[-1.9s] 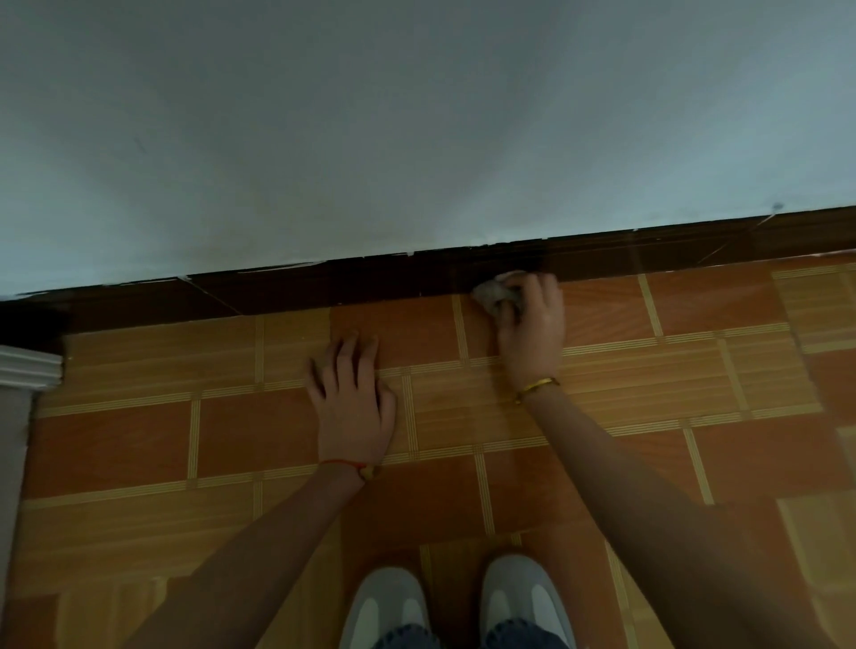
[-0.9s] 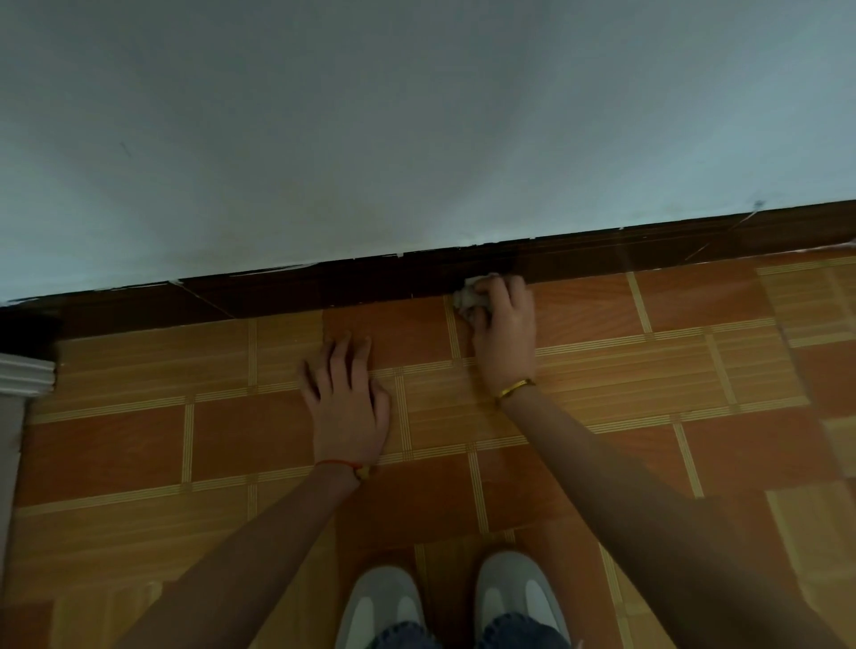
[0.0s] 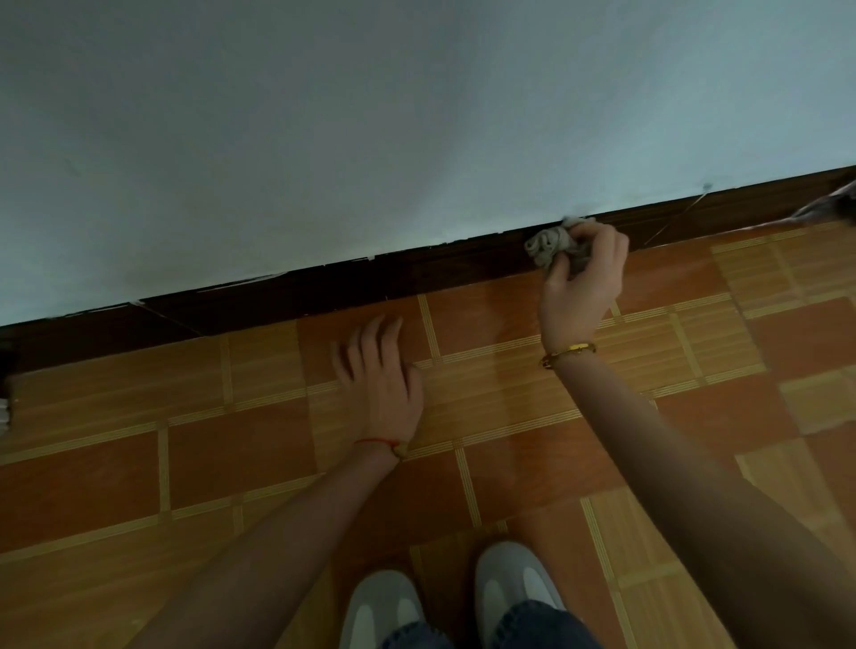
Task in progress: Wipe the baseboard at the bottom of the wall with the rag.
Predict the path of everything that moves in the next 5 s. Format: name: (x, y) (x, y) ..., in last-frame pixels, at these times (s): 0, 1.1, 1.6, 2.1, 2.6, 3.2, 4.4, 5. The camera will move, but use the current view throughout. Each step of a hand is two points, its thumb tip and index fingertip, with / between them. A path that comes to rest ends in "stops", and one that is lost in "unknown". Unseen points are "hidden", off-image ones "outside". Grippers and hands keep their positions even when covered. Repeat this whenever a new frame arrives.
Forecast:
crumpled gray rag: (556, 245) (554, 269) (526, 276) (512, 281) (529, 278) (525, 254) (542, 258) (524, 278)
left hand: (404, 363)/(393, 323) (428, 360)/(415, 327) stops
right hand: (568, 259)/(574, 235) (563, 282)/(569, 258) (544, 291)/(540, 269) (527, 296)/(522, 275) (540, 294)/(538, 270) (531, 260)/(538, 242) (548, 269)/(553, 250) (536, 291)/(534, 264)

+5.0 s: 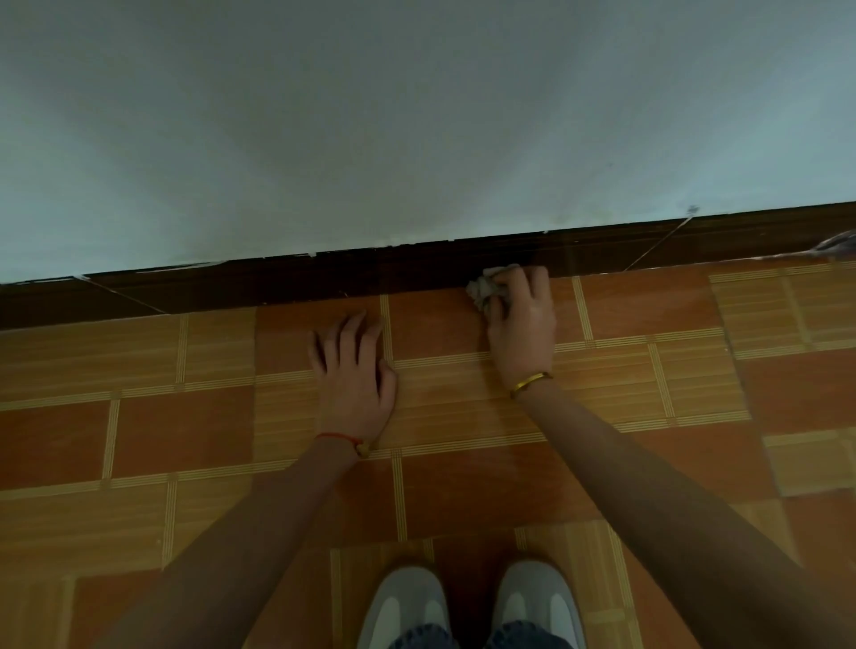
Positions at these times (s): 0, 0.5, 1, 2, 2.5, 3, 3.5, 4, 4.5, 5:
crumpled gray rag: (490, 289) (539, 283) (492, 289) (516, 265) (594, 255) (596, 283) (530, 282) (558, 256) (612, 253) (668, 243)
left hand: (382, 361)/(376, 325) (380, 362)/(376, 325) (381, 360)/(376, 325) (428, 361)/(419, 326) (428, 359)/(419, 323) (428, 360)/(420, 323) (428, 362)/(420, 324) (428, 363)/(418, 324) (443, 363)/(443, 322) (496, 356)/(495, 320)
right hand: (501, 304)/(501, 275) (554, 298)/(555, 274) (507, 304)/(504, 281) (525, 273)/(535, 252) (600, 264)/(613, 250) (617, 298)/(616, 270) (542, 295)/(546, 277) (569, 265)/(577, 245) (624, 261)/(633, 241) (677, 258)/(689, 235)

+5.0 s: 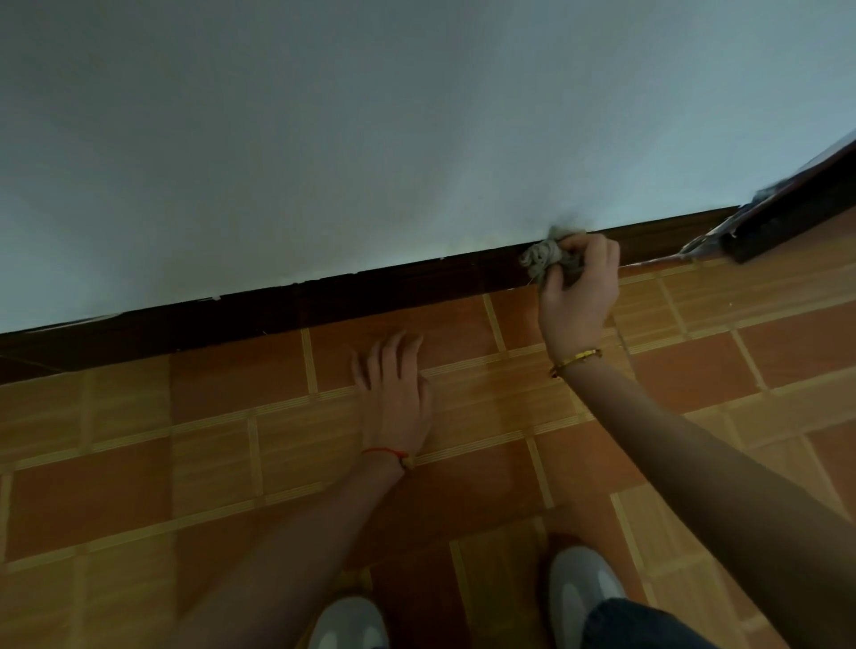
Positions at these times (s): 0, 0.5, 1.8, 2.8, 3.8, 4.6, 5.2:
crumpled gray rag: (550, 258) (568, 267) (577, 259) (541, 262) (448, 271) (487, 298) (535, 288)
right hand: (560, 271)/(565, 250) (576, 277)/(584, 263) (583, 266)/(593, 249) (548, 272)/(556, 257) (460, 277)/(461, 263) (503, 308)/(499, 290) (547, 298)/(549, 280)

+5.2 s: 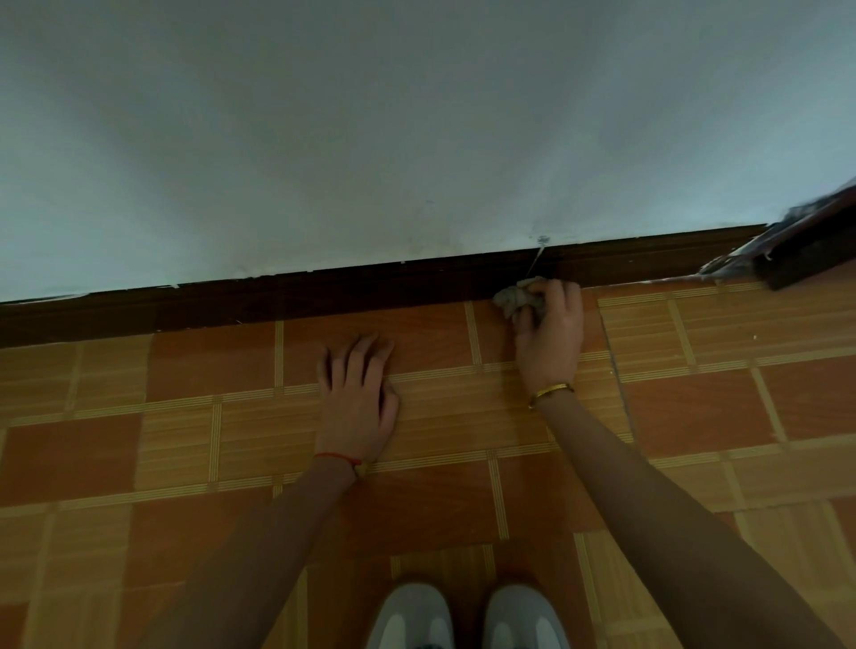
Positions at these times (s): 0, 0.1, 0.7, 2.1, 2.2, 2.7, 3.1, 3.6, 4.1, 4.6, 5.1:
crumpled gray rag: (519, 300) (554, 292) (560, 268) (567, 288) (579, 278) (625, 264) (568, 272) (571, 271) (555, 282) (594, 291) (593, 293)
left hand: (387, 383)/(387, 346) (387, 383)/(388, 346) (388, 383)/(387, 347) (464, 374)/(456, 338) stops
right hand: (532, 312)/(534, 293) (562, 303)/(568, 284) (568, 279)/(576, 261) (570, 297)/(579, 281) (582, 287)/(592, 271) (633, 277)/(643, 256) (580, 280)/(585, 258) (581, 281)/(588, 258) (561, 294)/(566, 277) (603, 305)/(609, 282) (608, 307)/(613, 281)

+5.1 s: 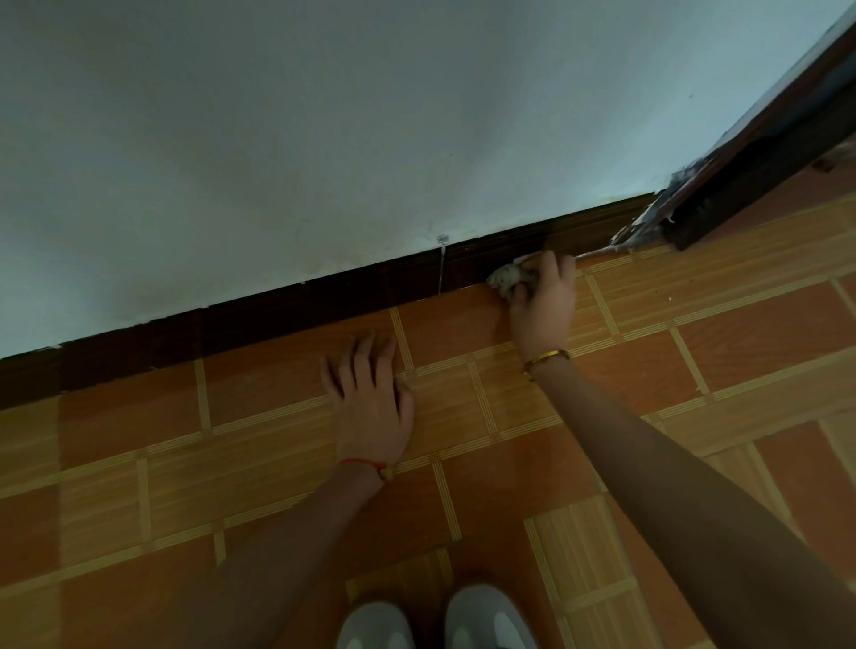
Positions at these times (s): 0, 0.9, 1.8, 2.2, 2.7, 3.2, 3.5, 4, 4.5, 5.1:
crumpled gray rag: (512, 278) (491, 286) (531, 248) (566, 238) (477, 281) (472, 291) (555, 267) (558, 267) (579, 261) (649, 216)
left hand: (398, 380)/(385, 344) (397, 380)/(386, 345) (398, 380)/(385, 344) (398, 380)/(385, 345) (397, 380)/(384, 344) (398, 381)/(386, 346) (397, 381)/(385, 347) (397, 381)/(386, 346) (415, 373)/(393, 344) (466, 367)/(445, 337)
right hand: (528, 290)/(529, 264) (511, 298)/(504, 273) (534, 255)/(544, 242) (572, 250)/(582, 233) (489, 290)/(489, 273) (485, 303)/(482, 284) (574, 278)/(577, 252) (576, 278)/(576, 255) (593, 269)/(596, 249) (653, 227)/(662, 212)

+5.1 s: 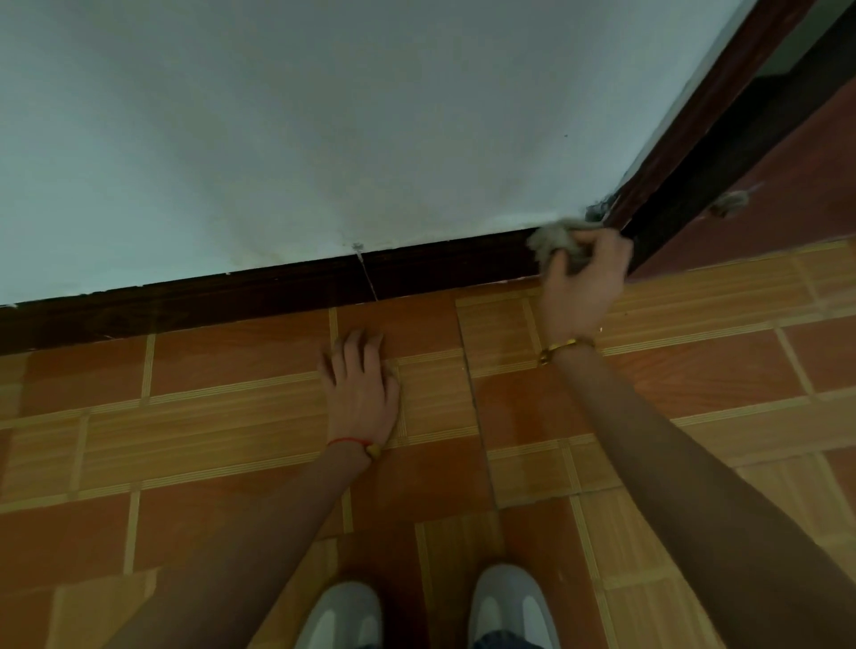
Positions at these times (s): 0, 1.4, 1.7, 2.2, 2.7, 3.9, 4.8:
crumpled gray rag: (560, 244) (471, 251) (527, 246) (463, 265) (505, 279) (442, 267) (544, 273)
right hand: (564, 254)/(572, 240) (475, 259)/(480, 245) (534, 253)/(542, 240) (469, 274)/(470, 261) (511, 290)/(519, 272) (449, 278)/(457, 266) (550, 289)/(556, 273)

